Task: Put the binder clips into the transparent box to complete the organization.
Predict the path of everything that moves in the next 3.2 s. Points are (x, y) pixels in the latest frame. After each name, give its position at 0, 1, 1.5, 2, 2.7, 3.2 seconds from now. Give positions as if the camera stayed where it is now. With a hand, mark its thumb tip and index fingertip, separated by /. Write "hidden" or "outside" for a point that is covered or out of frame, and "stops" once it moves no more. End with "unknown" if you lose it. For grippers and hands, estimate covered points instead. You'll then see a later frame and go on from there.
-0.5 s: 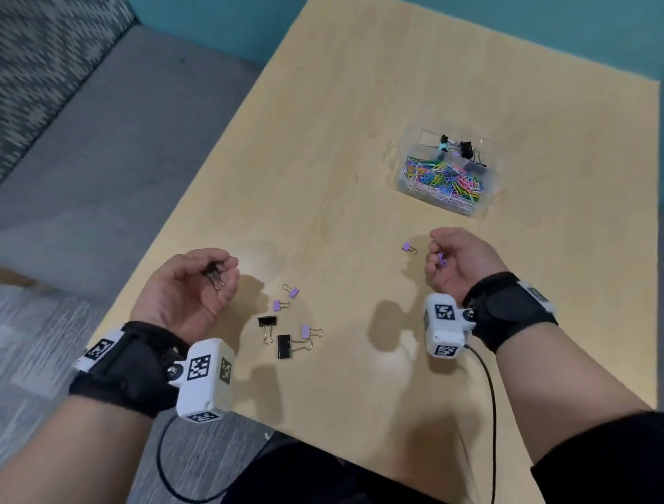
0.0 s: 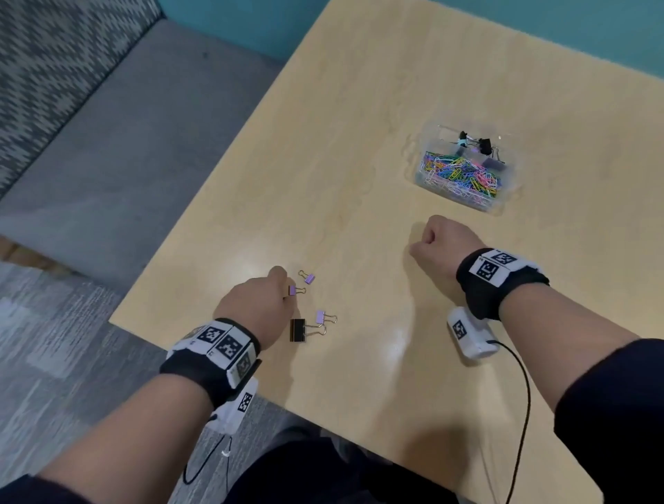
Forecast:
large black binder clip: (301, 330) (301, 330) (298, 333) (255, 292) hidden hidden
left hand: (290, 290)/(276, 292) (268, 321)/(285, 314) (316, 341)/(295, 326) (266, 268)/(260, 277) (295, 286)/(287, 288) (396, 111)/(391, 116)
right hand: (420, 247)/(430, 245) (326, 324)/(325, 306) (332, 312)/(342, 310) (346, 249)/(350, 260) (315, 283)/(314, 272) (517, 131)/(508, 128)

